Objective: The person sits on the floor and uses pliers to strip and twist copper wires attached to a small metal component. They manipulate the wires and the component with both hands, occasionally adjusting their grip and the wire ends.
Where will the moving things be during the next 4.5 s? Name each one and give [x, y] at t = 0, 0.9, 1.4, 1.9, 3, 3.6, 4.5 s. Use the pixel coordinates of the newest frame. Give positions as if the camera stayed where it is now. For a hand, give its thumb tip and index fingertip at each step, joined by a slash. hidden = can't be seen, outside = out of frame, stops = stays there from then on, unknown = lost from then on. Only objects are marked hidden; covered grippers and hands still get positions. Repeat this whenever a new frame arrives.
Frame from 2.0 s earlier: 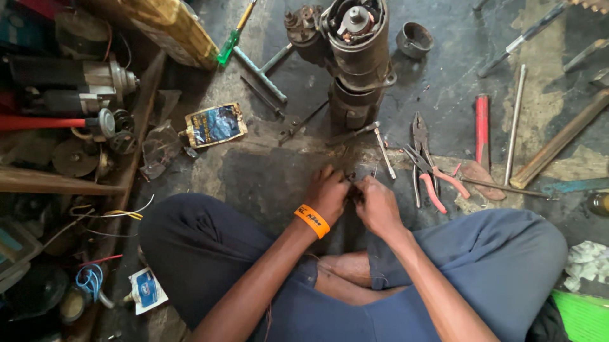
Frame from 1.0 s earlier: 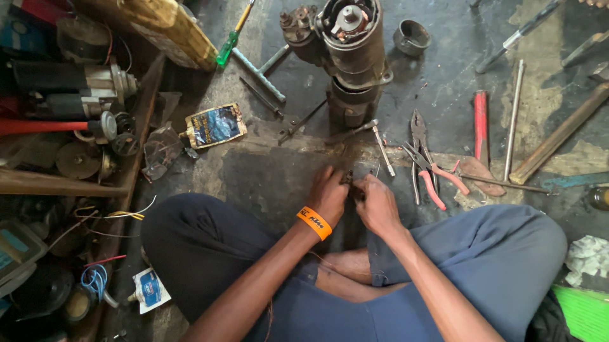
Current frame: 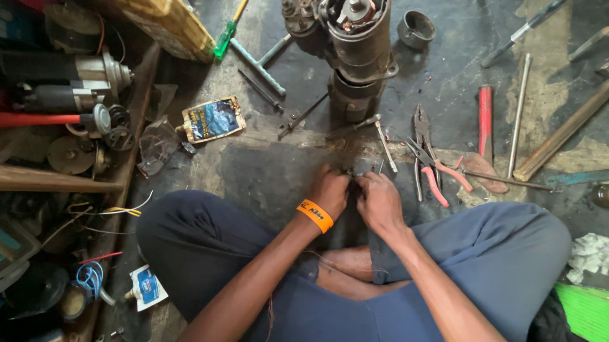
small dark metal component with copper wires: [353, 180] [354, 183] [356, 182] [355, 184] [351, 185] [351, 188] [359, 204]
left hand: [342, 187]/[346, 184] [341, 187]/[345, 186] [344, 187]/[346, 187] [344, 184]/[344, 186] [338, 191]/[342, 188] [338, 189]/[341, 192] [346, 179]/[346, 172]
right hand: [363, 195]/[357, 180] [363, 192]/[359, 182] [364, 194]/[361, 184] [358, 196]/[360, 187] [355, 197]/[356, 188] [357, 200]/[355, 188] [351, 213]/[356, 203]

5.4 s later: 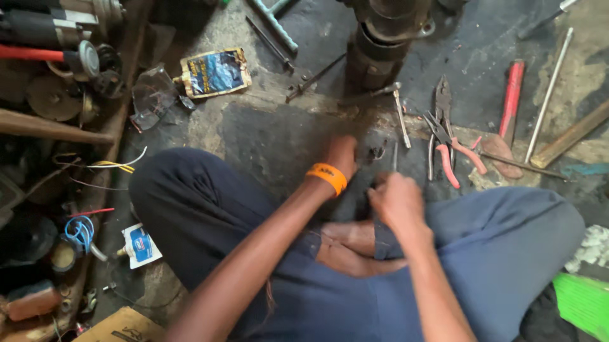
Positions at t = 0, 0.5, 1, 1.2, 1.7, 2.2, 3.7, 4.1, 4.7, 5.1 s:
small dark metal component with copper wires: [362, 158] [358, 159] [362, 166] [361, 171] [365, 170] [363, 166] [359, 168] [357, 158] stops
left hand: [351, 157]/[353, 153] [351, 160]/[351, 155] [351, 151]/[349, 148] [352, 151]/[349, 141] [353, 140]/[353, 138] [353, 151]/[348, 139] [353, 157]/[352, 152] stops
right hand: [372, 184]/[378, 178] [368, 164]/[365, 157] [363, 173]/[363, 163] [352, 179]/[361, 166] [359, 175]/[362, 162] [369, 172]/[362, 163] [368, 167]/[365, 170] [372, 172]/[371, 169] [369, 177]/[365, 161] [371, 167]/[367, 166]

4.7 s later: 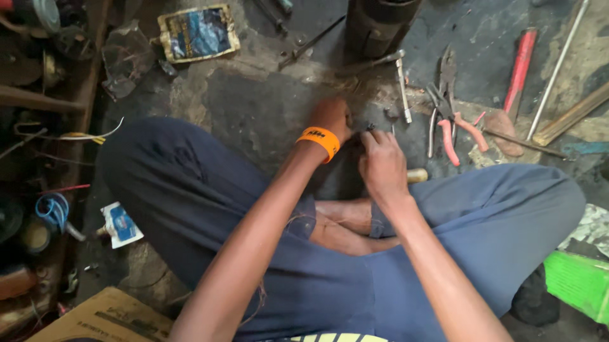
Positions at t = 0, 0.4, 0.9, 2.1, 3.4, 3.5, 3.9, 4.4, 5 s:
left hand: [345, 125]/[346, 123] [348, 127]/[348, 123] [355, 127]/[349, 116] [348, 125]/[348, 121] [345, 131]/[349, 125] [347, 136]/[349, 129] [357, 137]/[352, 125] stops
right hand: [366, 154]/[362, 137] [367, 143]/[363, 142] [379, 141]/[375, 139] [368, 139]/[357, 142] [361, 141]/[364, 139] [363, 141]/[364, 143] [366, 142]/[363, 144] [368, 141]/[361, 147] [364, 142]/[369, 132]

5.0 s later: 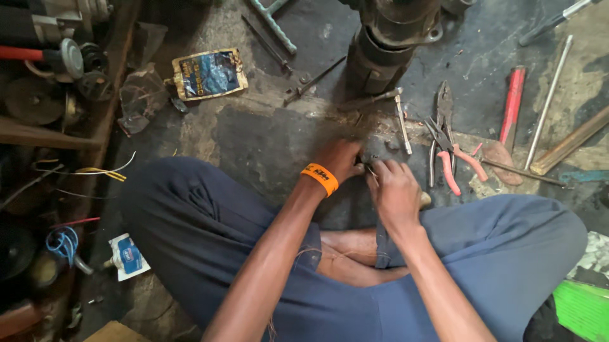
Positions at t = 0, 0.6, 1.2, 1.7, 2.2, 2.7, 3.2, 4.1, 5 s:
left hand: [363, 168]/[357, 156] [361, 164]/[358, 155] [360, 165]/[360, 154] [363, 164]/[360, 155] [363, 166]/[360, 156] [363, 167]/[357, 157] [364, 165]/[359, 154] [364, 162]/[358, 152] [363, 157]/[363, 141]
right hand: [369, 174]/[373, 164] [376, 160]/[369, 170] [368, 168]/[368, 163] [370, 166]/[364, 177] [383, 179]/[391, 167] [369, 171]/[373, 170] [389, 170]/[387, 184] [382, 163]/[373, 174] [377, 164]/[380, 166]

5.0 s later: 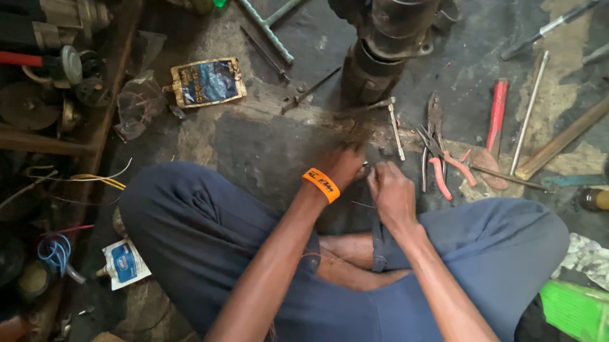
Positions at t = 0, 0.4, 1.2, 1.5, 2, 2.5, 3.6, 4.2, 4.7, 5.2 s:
left hand: [359, 165]/[358, 151] [367, 169]/[361, 155] [366, 171]/[360, 158] [370, 172]/[361, 156] [364, 173]/[364, 158] stops
right hand: [373, 172]/[376, 174] [383, 166]/[375, 173] [374, 173]/[376, 166] [377, 164]/[371, 173] [393, 170]/[394, 161] [377, 175]/[377, 170] [374, 183]/[379, 169] [372, 167]/[369, 178] [402, 171]/[402, 163] [374, 177]/[377, 175]

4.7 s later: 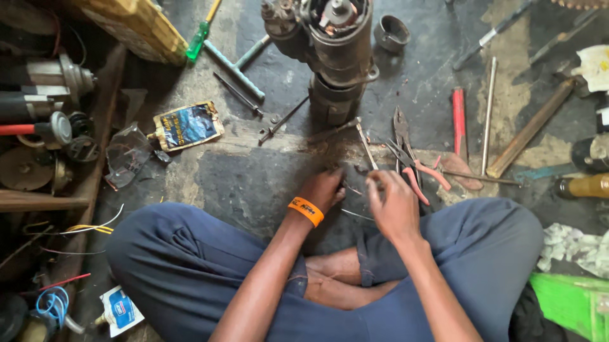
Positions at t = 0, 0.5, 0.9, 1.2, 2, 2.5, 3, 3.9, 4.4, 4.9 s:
right hand: [373, 185]/[373, 178] [350, 195]/[354, 192] [354, 183]/[350, 193] [364, 188]/[368, 183] [354, 183]/[349, 192] [353, 200]/[354, 187] [349, 186]/[347, 194] [347, 195]/[351, 193] [354, 183]/[347, 193] [345, 195]/[350, 193]

